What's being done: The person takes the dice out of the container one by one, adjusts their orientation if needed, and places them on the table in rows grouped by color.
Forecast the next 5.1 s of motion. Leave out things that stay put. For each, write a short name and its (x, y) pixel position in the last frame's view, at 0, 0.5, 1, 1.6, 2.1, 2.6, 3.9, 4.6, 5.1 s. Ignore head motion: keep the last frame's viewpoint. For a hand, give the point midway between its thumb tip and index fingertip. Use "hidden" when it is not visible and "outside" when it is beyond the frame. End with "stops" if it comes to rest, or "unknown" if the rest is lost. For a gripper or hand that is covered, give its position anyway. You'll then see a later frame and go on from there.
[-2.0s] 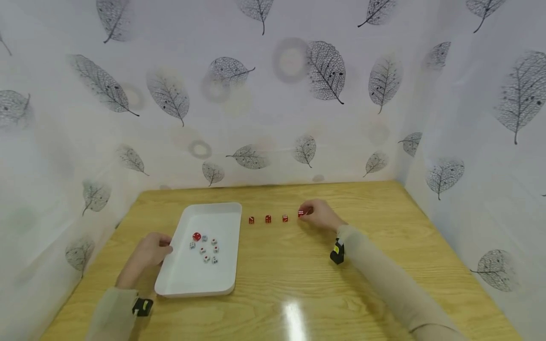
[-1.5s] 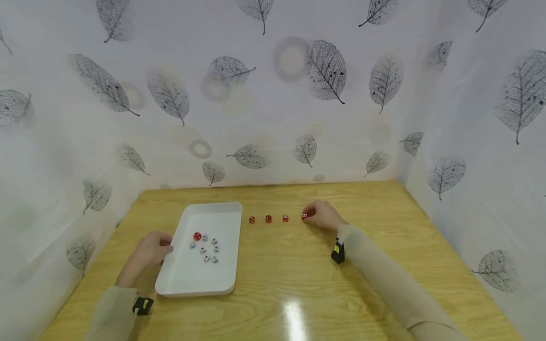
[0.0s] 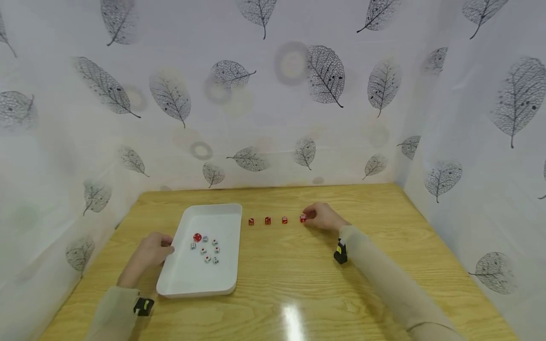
right hand: (303, 218) (308, 222) (289, 229) (258, 235) (236, 235) (224, 233) (197, 230) (194, 237) (196, 243)

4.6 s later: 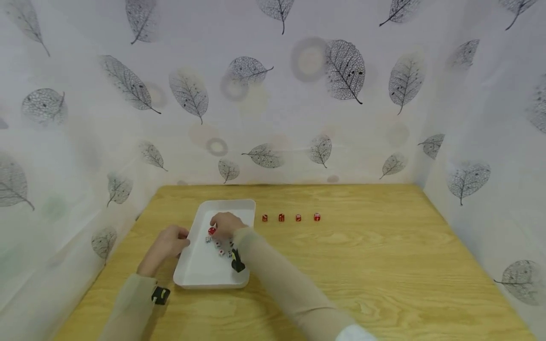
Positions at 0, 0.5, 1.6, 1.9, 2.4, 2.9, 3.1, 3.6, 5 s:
red die: (212, 231) (212, 235) (220, 220) (226, 219) (238, 220) (255, 222) (263, 224) (283, 227) (325, 227)
right hand: (210, 232) (211, 237) (221, 223) (226, 223) (238, 223) (254, 225) (263, 227) (282, 231) (325, 231)

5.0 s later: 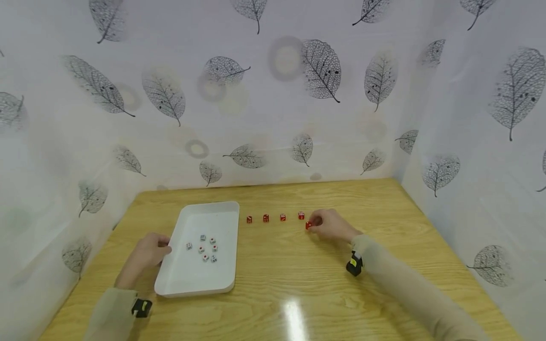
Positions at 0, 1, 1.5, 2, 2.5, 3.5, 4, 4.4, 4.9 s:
red die: (309, 225) (321, 215) stops
right hand: (308, 229) (321, 216) (321, 217) (321, 216) (323, 215) (289, 218) (270, 223) (264, 225) (250, 228)

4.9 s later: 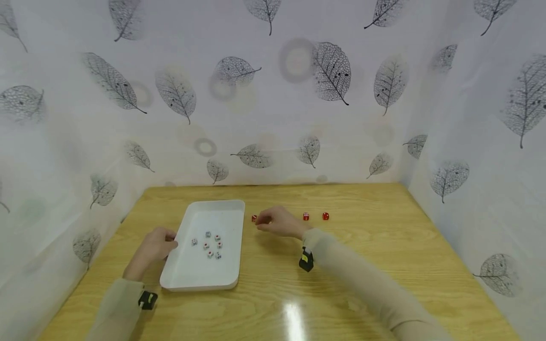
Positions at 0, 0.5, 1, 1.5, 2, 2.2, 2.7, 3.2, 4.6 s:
small white die: (218, 256) (218, 256) (218, 256) (218, 256) (218, 256) (219, 257) (222, 242) (244, 229) (253, 238)
right hand: (256, 227) (236, 230) (221, 248) (216, 256) (215, 260) (217, 260) (220, 245) (241, 230) (250, 241)

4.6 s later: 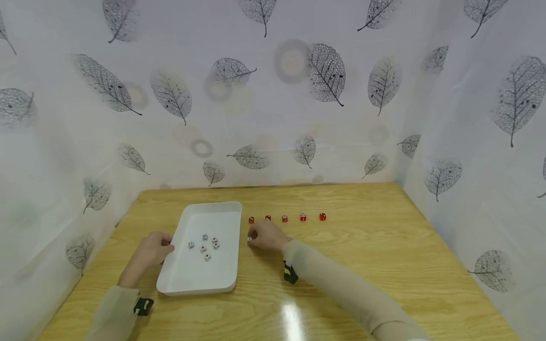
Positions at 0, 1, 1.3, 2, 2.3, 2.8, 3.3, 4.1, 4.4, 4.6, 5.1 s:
small white die: (216, 245) (216, 245) (216, 245) (216, 245) (216, 245) (216, 245) (216, 245) (216, 242) (216, 241) (216, 240) (226, 233)
right hand: (247, 242) (252, 237) (250, 237) (231, 233) (223, 234) (216, 246) (218, 253) (213, 246) (213, 245) (213, 243) (223, 237)

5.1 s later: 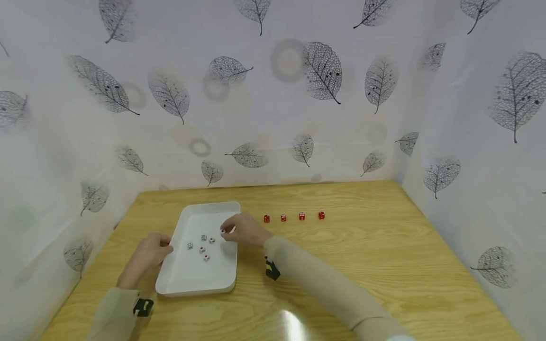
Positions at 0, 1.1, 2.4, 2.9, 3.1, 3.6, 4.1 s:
small white die: (224, 231) (254, 223) (265, 233) stops
right hand: (221, 234) (252, 227) (263, 237) stops

